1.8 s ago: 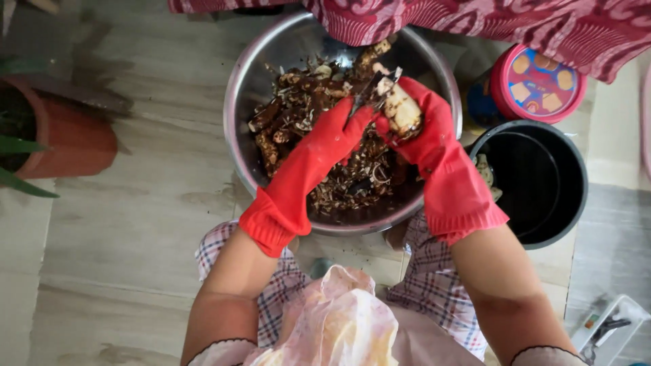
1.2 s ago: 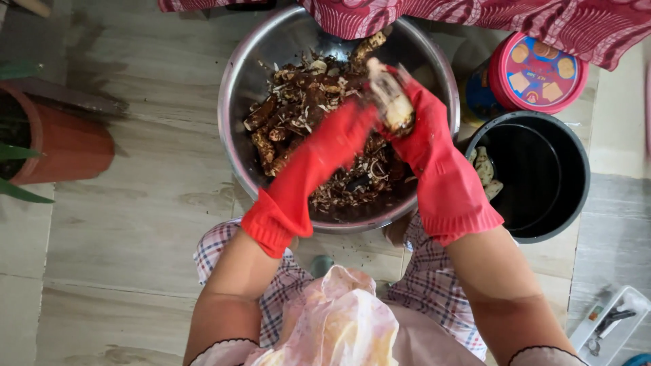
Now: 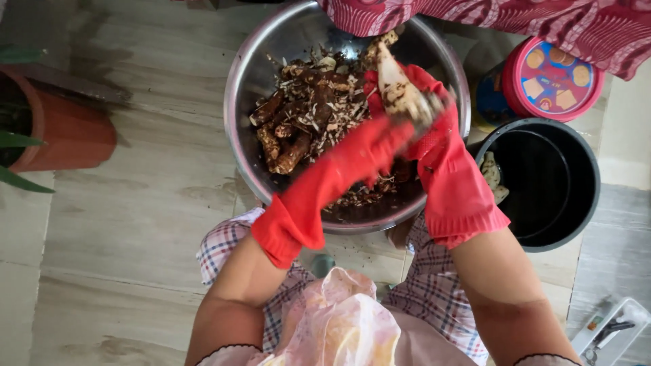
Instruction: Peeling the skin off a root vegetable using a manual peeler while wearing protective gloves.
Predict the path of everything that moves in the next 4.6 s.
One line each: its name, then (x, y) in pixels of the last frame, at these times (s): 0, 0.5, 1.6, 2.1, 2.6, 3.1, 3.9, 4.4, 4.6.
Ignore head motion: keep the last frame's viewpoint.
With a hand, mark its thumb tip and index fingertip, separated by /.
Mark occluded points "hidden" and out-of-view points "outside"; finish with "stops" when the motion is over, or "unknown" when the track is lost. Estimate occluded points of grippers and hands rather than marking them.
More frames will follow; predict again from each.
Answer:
partly peeled taro root: (399, 89) (404, 98) (402, 91) (399, 93) (404, 80) (410, 98) (406, 94) (413, 104) (411, 110)
yellow-handled metal peeler: (417, 119) (376, 82) (366, 63) (367, 58) (396, 106) (388, 88) (368, 62) (387, 97) (385, 93)
left hand: (408, 126)/(414, 120) (377, 90)/(380, 97) (370, 79)/(349, 72) (371, 82)/(360, 73) (394, 116)/(385, 117) (389, 102)/(380, 101) (362, 81)/(365, 46) (387, 129)/(374, 52) (388, 124)/(380, 49)
right hand: (411, 74)/(384, 70) (410, 69)/(393, 70) (413, 70)/(397, 65) (410, 70)/(393, 65) (421, 72)/(404, 57) (420, 65)/(410, 78) (412, 82)/(386, 74) (414, 86)/(395, 79) (422, 95)/(403, 93)

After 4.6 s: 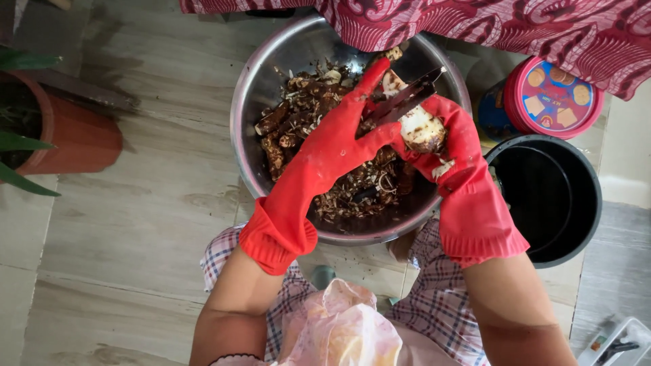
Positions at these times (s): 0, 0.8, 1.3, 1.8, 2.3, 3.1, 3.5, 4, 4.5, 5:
partly peeled taro root: (417, 122) (414, 127) (410, 130) (410, 126) (404, 123) (418, 110) (416, 94) (422, 111) (420, 97) (427, 95)
yellow-handled metal peeler: (393, 107) (387, 97) (386, 105) (382, 85) (370, 83) (391, 110) (413, 133) (402, 107) (407, 117) (411, 134)
left hand: (395, 137)/(389, 64) (394, 124)/(384, 70) (387, 136)/(382, 71) (373, 115)/(388, 81) (369, 89)/(377, 85) (395, 134)/(392, 89) (405, 162)/(403, 94) (409, 124)/(407, 83) (411, 141)/(409, 91) (402, 163)/(406, 99)
right hand: (428, 108)/(409, 105) (421, 108)/(407, 106) (415, 113)/(406, 94) (418, 113)/(391, 102) (418, 114)/(390, 110) (441, 77)/(403, 76) (435, 83)/(395, 78) (429, 89)/(408, 82) (442, 91)/(423, 80) (443, 80)/(412, 64)

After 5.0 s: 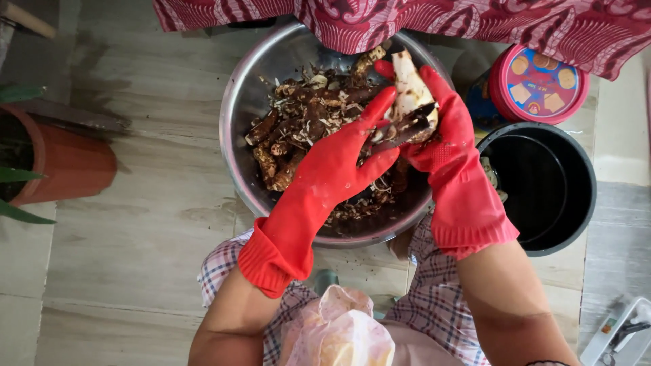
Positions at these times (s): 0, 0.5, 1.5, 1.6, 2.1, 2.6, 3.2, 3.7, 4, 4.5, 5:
partly peeled taro root: (411, 89) (422, 81) (424, 98) (424, 98) (419, 90) (424, 93) (424, 96) (416, 106) (418, 101) (417, 104) (416, 109)
yellow-handled metal peeler: (397, 131) (405, 121) (411, 136) (412, 136) (408, 120) (412, 127) (411, 126) (389, 105) (384, 105) (409, 141) (411, 139)
left hand: (390, 160)/(389, 96) (407, 140)/(406, 88) (409, 161)/(407, 96) (412, 162)/(409, 96) (415, 144)/(403, 84) (413, 154)/(407, 86) (419, 146)/(412, 83) (387, 97)/(392, 98) (392, 114)/(382, 98) (403, 170)/(406, 104) (403, 162)/(410, 102)
right hand: (426, 73)/(393, 59) (439, 63)/(400, 55) (451, 67)/(425, 61) (453, 70)/(427, 66) (448, 100)/(450, 70) (450, 79)/(410, 79) (457, 87)/(423, 88) (453, 86)/(406, 88) (443, 86)/(425, 86) (434, 79)/(404, 90) (425, 84)/(387, 100)

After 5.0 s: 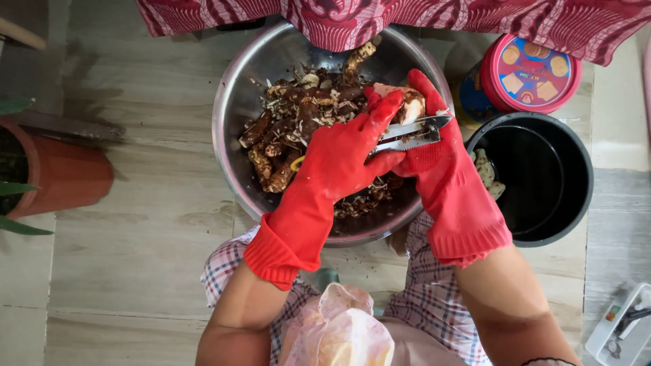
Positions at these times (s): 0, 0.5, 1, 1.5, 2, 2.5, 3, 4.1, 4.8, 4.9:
partly peeled taro root: (406, 104) (400, 91) (403, 100) (401, 104) (397, 108) (408, 102) (412, 93) (414, 94) (417, 87) (419, 86)
yellow-handled metal peeler: (402, 135) (391, 120) (398, 129) (396, 133) (376, 98) (403, 128) stops
left hand: (395, 159)/(399, 97) (401, 143)/(392, 86) (390, 155)/(387, 89) (387, 162)/(389, 89) (377, 110)/(374, 89) (399, 154)/(399, 91) (400, 166)/(404, 95) (400, 165)/(404, 102) (404, 162)/(406, 96) (409, 161)/(409, 96)
right hand: (414, 78)/(376, 96) (438, 95)/(414, 72) (416, 74)/(401, 91) (411, 76)/(395, 94) (415, 82)/(393, 87) (420, 74)/(395, 86) (424, 74)/(394, 63) (424, 77)/(399, 62) (431, 69)/(406, 56) (432, 72)/(406, 57)

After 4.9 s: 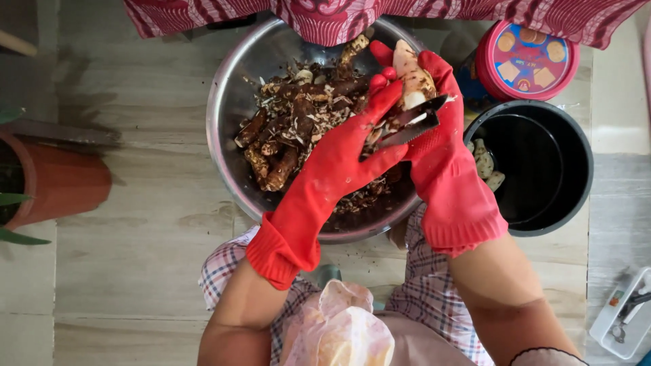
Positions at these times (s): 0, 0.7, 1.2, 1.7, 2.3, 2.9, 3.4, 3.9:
partly peeled taro root: (412, 78) (413, 80) (401, 72) (411, 77) (409, 77) (400, 73) (396, 70) (405, 75)
yellow-handled metal peeler: (400, 125) (402, 129) (393, 99) (401, 126) (402, 121) (380, 110) (391, 116) (399, 122)
left hand: (403, 154)/(401, 89) (392, 159)/(401, 91) (392, 122)/(383, 89) (393, 155)/(390, 93) (396, 151)/(394, 92) (390, 131)/(385, 82) (386, 143)/(386, 88) (392, 150)/(391, 87)
right hand: (425, 63)/(398, 49) (429, 53)/(402, 41) (406, 61)/(395, 48) (427, 50)/(406, 34) (427, 54)/(398, 56) (412, 57)/(386, 40) (398, 65)/(382, 45) (420, 51)/(390, 43)

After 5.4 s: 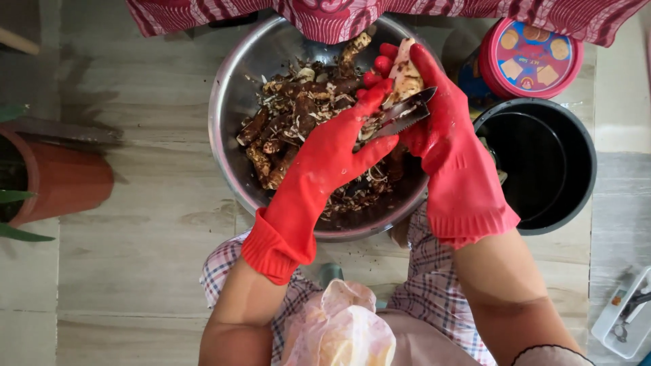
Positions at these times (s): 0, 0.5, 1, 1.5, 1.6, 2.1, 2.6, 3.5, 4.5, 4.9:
partly peeled taro root: (405, 75) (406, 73) (410, 84) (409, 86) (409, 87) (402, 103) (404, 94) (404, 75) (407, 74) (410, 72)
yellow-handled metal peeler: (395, 117) (395, 119) (399, 125) (400, 127) (401, 127) (385, 98) (390, 111) (398, 107) (403, 123) (404, 123)
left hand: (389, 145)/(387, 89) (393, 144)/(386, 71) (396, 152)/(397, 86) (394, 154)/(395, 88) (394, 155)/(396, 87) (392, 119)/(384, 93) (398, 136)/(392, 93) (403, 133)/(387, 103) (395, 153)/(392, 89) (396, 153)/(394, 92)
right hand: (423, 50)/(388, 47) (424, 47)/(390, 47) (414, 57)/(384, 52) (414, 58)/(388, 58) (413, 59)/(386, 60) (405, 71)/(379, 69) (420, 71)/(395, 68) (421, 63)/(398, 50) (421, 49)/(394, 32) (423, 51)/(399, 28)

